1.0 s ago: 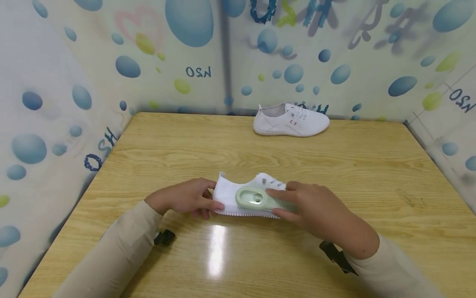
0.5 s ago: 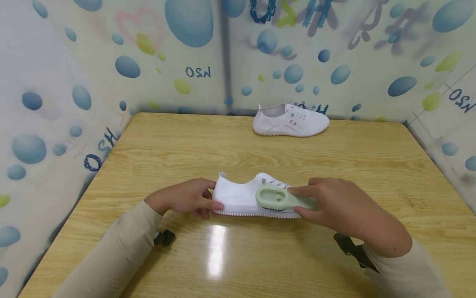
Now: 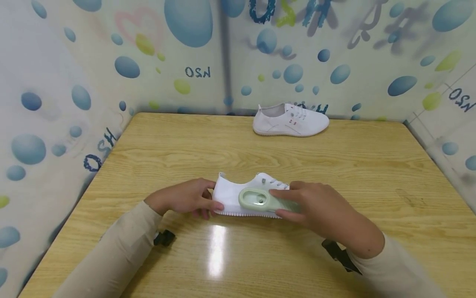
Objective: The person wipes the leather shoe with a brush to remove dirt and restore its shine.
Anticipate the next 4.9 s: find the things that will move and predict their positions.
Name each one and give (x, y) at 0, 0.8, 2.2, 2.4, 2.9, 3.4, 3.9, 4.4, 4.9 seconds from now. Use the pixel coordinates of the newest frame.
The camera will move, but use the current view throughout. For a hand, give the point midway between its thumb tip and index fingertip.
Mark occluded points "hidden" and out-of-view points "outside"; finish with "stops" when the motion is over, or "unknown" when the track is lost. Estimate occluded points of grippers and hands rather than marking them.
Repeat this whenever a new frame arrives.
pale green shoe brush: (272, 201) (274, 202) (284, 200) (295, 200) (276, 199) (299, 199) (279, 199) (300, 200) (315, 204)
right hand: (271, 204) (272, 205) (282, 203) (291, 202) (272, 202) (295, 201) (276, 202) (297, 203) (311, 207)

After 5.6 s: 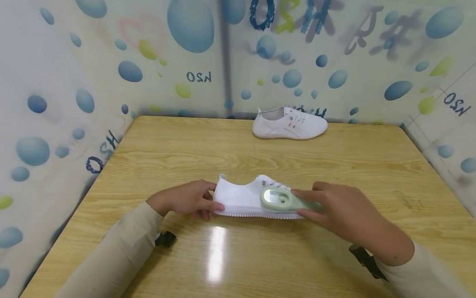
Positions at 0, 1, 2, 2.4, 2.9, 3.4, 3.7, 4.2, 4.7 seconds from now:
pale green shoe brush: (294, 202) (290, 202) (280, 207) (265, 207) (293, 209) (312, 199) (313, 202) (319, 209) (321, 205)
left hand: (219, 207) (219, 207) (219, 207) (220, 207) (211, 201) (212, 200) (219, 204) stops
right hand: (290, 203) (287, 204) (278, 207) (262, 208) (293, 210) (312, 206) (304, 198) (310, 206) (312, 203)

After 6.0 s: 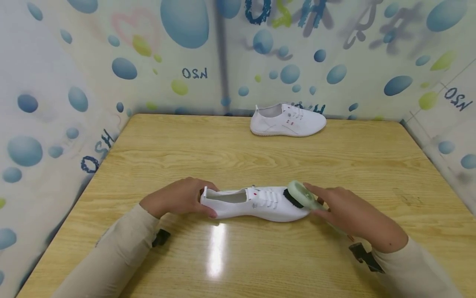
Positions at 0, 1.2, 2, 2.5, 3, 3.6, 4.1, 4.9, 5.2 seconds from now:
white leather shoe: (255, 204) (256, 204) (255, 205) (255, 205) (255, 205) (255, 205) (256, 204) (256, 193) (255, 193)
pale green shoe brush: (312, 203) (317, 207) (316, 206) (311, 201) (314, 206) (312, 207) (311, 199) (309, 182) (307, 184)
left hand: (214, 207) (214, 207) (214, 207) (214, 208) (213, 208) (216, 211) (215, 207) (214, 186) (216, 189)
right hand: (303, 200) (309, 207) (307, 203) (302, 199) (307, 203) (303, 205) (303, 198) (303, 181) (301, 181)

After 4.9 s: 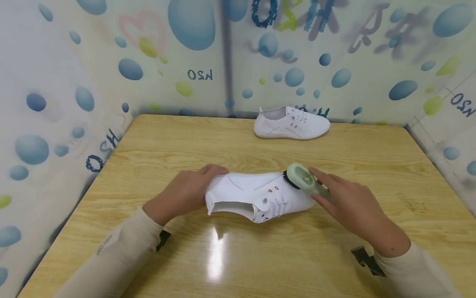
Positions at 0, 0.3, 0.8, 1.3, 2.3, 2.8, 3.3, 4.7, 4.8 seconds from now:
white leather shoe: (260, 195) (259, 195) (259, 195) (258, 198) (258, 205) stops
pale green shoe brush: (313, 185) (311, 187) (310, 187) (305, 191) (302, 192) (280, 195) (282, 195) (264, 198) (259, 198)
right hand: (307, 184) (305, 184) (304, 186) (301, 189) (302, 195) (279, 197) (286, 196) (271, 200) (267, 201)

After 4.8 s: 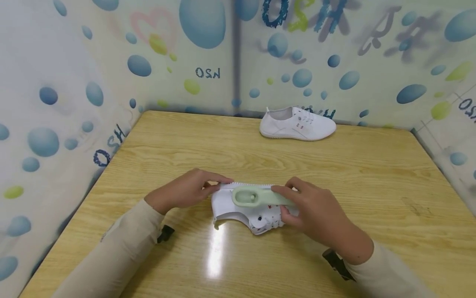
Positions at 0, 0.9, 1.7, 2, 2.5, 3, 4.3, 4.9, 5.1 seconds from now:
pale green shoe brush: (266, 197) (266, 200) (260, 205) (272, 203) (269, 205) (263, 207) (277, 200) (282, 198) (290, 194)
right hand: (274, 200) (274, 203) (267, 208) (279, 205) (276, 207) (270, 209) (284, 203) (286, 201) (293, 195)

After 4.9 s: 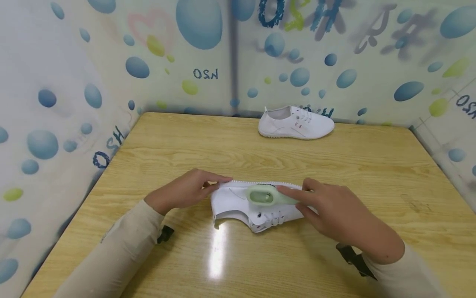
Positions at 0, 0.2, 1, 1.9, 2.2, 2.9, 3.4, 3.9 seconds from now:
white leather shoe: (263, 205) (264, 203) (267, 189) (269, 184) (267, 184) (260, 168) (250, 152) (249, 152)
pale green shoe brush: (280, 197) (288, 193) (300, 179) (340, 173) (345, 180) stops
left hand: (222, 184) (222, 181) (227, 172) (220, 171) (226, 188) (223, 171) (217, 159) (216, 160)
right hand: (284, 199) (291, 193) (299, 181) (340, 177) (340, 177) (339, 185) (341, 188) (343, 188)

